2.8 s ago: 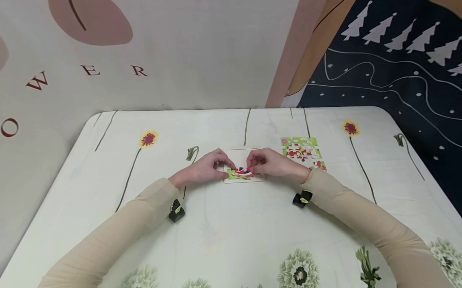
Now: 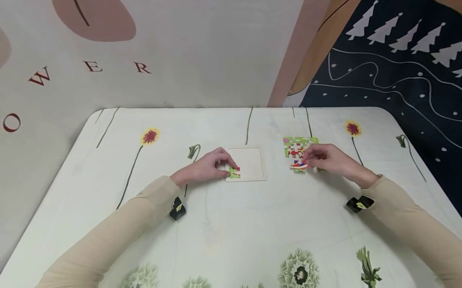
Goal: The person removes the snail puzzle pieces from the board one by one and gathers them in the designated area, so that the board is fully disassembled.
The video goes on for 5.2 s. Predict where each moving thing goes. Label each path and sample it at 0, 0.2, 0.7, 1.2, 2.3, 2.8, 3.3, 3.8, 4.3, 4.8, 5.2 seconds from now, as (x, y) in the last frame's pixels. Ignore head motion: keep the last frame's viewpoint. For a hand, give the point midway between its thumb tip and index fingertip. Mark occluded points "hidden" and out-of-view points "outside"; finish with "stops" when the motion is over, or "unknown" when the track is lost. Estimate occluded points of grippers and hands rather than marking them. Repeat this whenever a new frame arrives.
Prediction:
left hand: (227, 173) (227, 172) (226, 172) (227, 173) (227, 168) (223, 159) stops
right hand: (298, 161) (301, 161) (306, 161) (305, 162) (290, 156) (264, 160) (242, 166) (235, 170) (234, 169) (234, 168) (240, 166)

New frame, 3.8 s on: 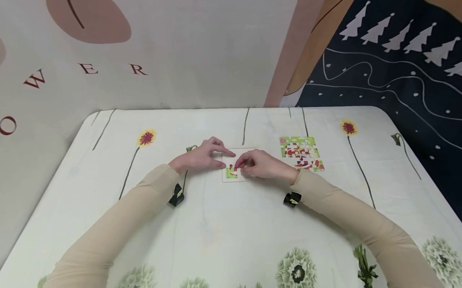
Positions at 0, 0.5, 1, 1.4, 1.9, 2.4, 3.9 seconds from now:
green corner puzzle piece: (231, 172) (231, 171) (232, 171) (238, 169) (250, 167) (268, 163) hidden
right hand: (232, 170) (231, 169) (231, 169) (237, 166) (250, 164) (268, 159) unknown

